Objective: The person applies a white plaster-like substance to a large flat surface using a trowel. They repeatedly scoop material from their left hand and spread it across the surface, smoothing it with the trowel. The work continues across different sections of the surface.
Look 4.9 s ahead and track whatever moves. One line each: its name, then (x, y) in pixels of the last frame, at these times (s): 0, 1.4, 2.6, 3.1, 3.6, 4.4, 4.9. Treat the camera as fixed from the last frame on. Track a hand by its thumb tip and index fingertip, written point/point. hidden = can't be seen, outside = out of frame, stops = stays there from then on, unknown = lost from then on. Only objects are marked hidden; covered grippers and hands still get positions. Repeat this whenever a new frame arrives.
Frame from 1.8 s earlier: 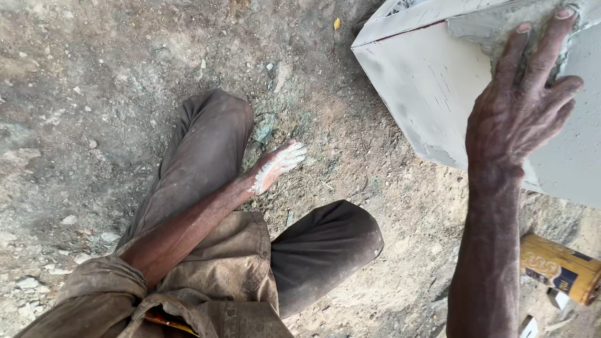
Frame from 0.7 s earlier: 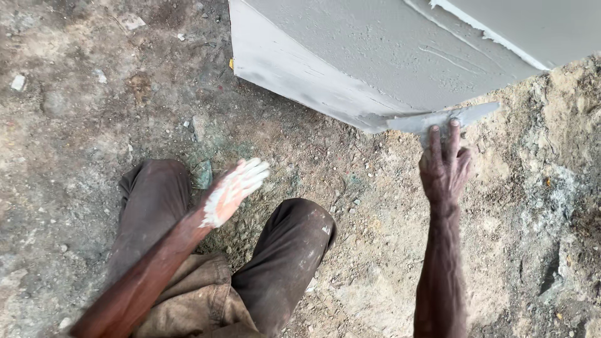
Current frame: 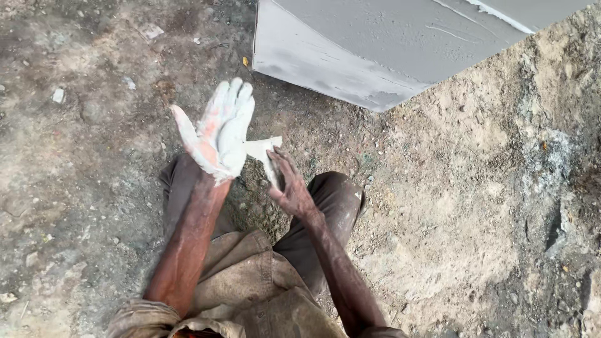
T-shaped metal putty trowel: (265, 155) outside (559, 79) (285, 151) (275, 164) (333, 11) (326, 2)
left hand: (171, 109)/(229, 83) (189, 141)/(224, 123) (253, 132)/(284, 133) (244, 112)/(291, 105) (225, 94)/(267, 106) (219, 127)/(250, 121) (240, 140)/(264, 135)
right hand: (272, 188)/(273, 146) outside (539, 116)/(544, 84) (292, 193)/(299, 151) (278, 195)/(282, 157) (360, 41)/(328, 13) (364, 24)/(321, 6)

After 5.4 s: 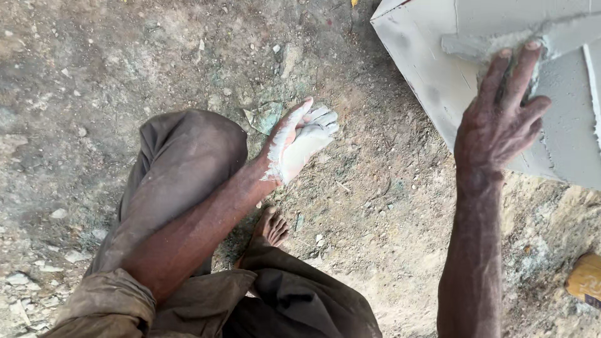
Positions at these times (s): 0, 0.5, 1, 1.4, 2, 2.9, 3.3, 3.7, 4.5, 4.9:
T-shaped metal putty trowel: (515, 53) (524, 155) (502, 179) (369, 178) (476, 56) (474, 25) (483, 120) (485, 161) (341, 166) (385, 160)
left hand: (304, 101)/(325, 109) (304, 91)/(320, 104) (350, 112)/(361, 122) (395, 134)/(396, 140) (331, 80)/(340, 86) (315, 100)/(324, 104) (312, 109)/(314, 113) (307, 119)/(305, 122) (338, 108)/(368, 119) (294, 68)/(333, 65)
right hand: (504, 102)/(508, 64) (505, 175)/(518, 159) (477, 192)/(502, 181) (370, 206)/(358, 187) (451, 106)/(476, 69) (472, 78)/(473, 39) (472, 145)/(478, 125) (477, 174)/(484, 160) (323, 200)/(356, 168) (370, 175)/(387, 148)

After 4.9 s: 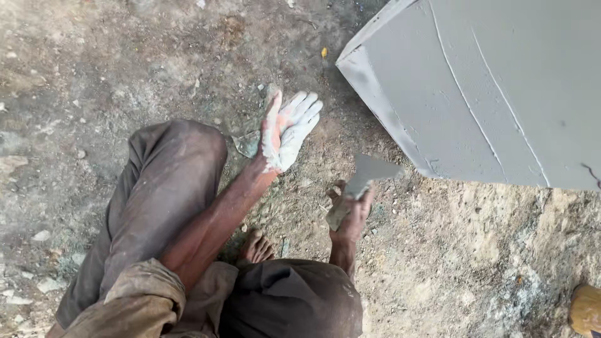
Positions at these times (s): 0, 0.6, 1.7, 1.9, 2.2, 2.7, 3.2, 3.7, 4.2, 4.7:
T-shaped metal putty trowel: (361, 180) (353, 97) (370, 216) (452, 202) (527, 36) (491, 7) (522, 94) (569, 240) (307, 186) (314, 201)
left hand: (274, 99)/(308, 101) (248, 106)/(285, 109) (276, 105)/(320, 116) (280, 103)/(315, 114) (274, 108)/(305, 115) (275, 114)/(303, 120) (276, 120)/(298, 126) (328, 141)/(336, 154) (288, 131)/(318, 141) (333, 148)/(348, 168)
right hand: (348, 194)/(362, 171) (365, 128)/(356, 101) (383, 225)/(367, 202) (464, 215)/(449, 191) (498, 91)/(517, 48) (475, 65)/(483, 17) (513, 135)/(517, 106) (541, 252)/(553, 236) (297, 223)/(316, 192) (330, 221)/(309, 209)

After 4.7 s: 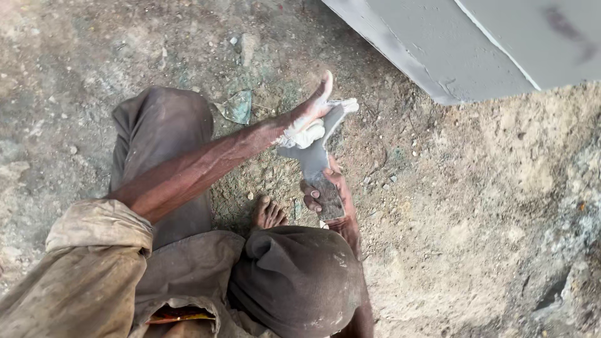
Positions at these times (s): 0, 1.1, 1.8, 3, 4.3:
T-shaped metal putty trowel: (316, 155) outside outside (448, 119) (331, 151)
left hand: (326, 91)/(353, 113) (244, 86)/(270, 85) (250, 96)/(274, 96) (295, 107)/(303, 114) (315, 109)/(321, 116)
right hand: (335, 173)/(312, 164) (411, 20)/outside (408, 26)/outside (441, 134)/(448, 116) (346, 186)/(326, 168)

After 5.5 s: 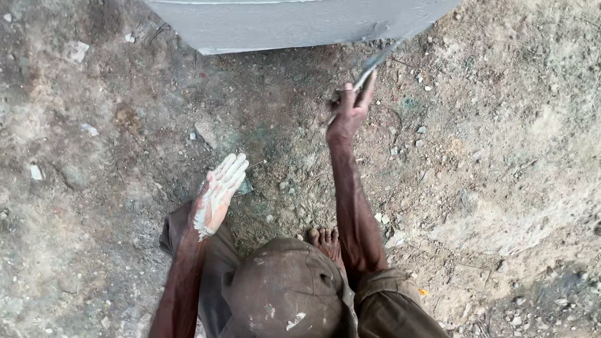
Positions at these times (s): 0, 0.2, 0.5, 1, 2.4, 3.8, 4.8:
T-shaped metal putty trowel: (368, 70) (393, 48) (330, 55) (326, 45) (206, 99) (395, 42) outside
left hand: (210, 173)/(233, 156) (209, 175)/(232, 156) (193, 179)/(219, 160) (145, 193)/(179, 167) (123, 140)/(159, 123) (227, 141)/(261, 112) (239, 148)/(268, 120)
right hand: (347, 80)/(377, 69) (376, 60)/(405, 54) (310, 69)/(345, 55) (300, 48)/(340, 39) (209, 134)/(213, 81) (394, 96)/(404, 36) outside

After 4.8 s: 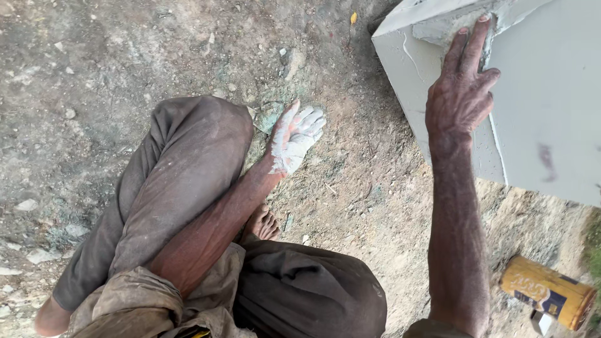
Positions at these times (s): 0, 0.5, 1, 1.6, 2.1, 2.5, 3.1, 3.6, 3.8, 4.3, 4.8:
T-shaped metal putty trowel: (471, 26) (497, 157) (407, 193) (351, 183) (383, 190) (410, 181) (385, 167) (308, 150) (343, 171) (417, 179) (411, 152)
left hand: (293, 103)/(313, 110) (285, 106)/(300, 112) (366, 132)/(373, 162) (293, 81)/(333, 92) (283, 65)/(326, 92) (252, 66)/(283, 92) (295, 79)/(307, 102) (311, 77)/(336, 99) (309, 52)/(337, 78) (253, 58)/(280, 81) (226, 52)/(258, 74)
right hand: (465, 82)/(467, 39) (478, 193)/(492, 166) (398, 212)/(415, 191) (340, 204)/(344, 178) (379, 202)/(377, 187) (414, 190)/(408, 183) (381, 175)/(381, 164) (293, 179)/(318, 156) (338, 177)/(352, 168) (417, 179)/(420, 185) (409, 149)/(412, 159)

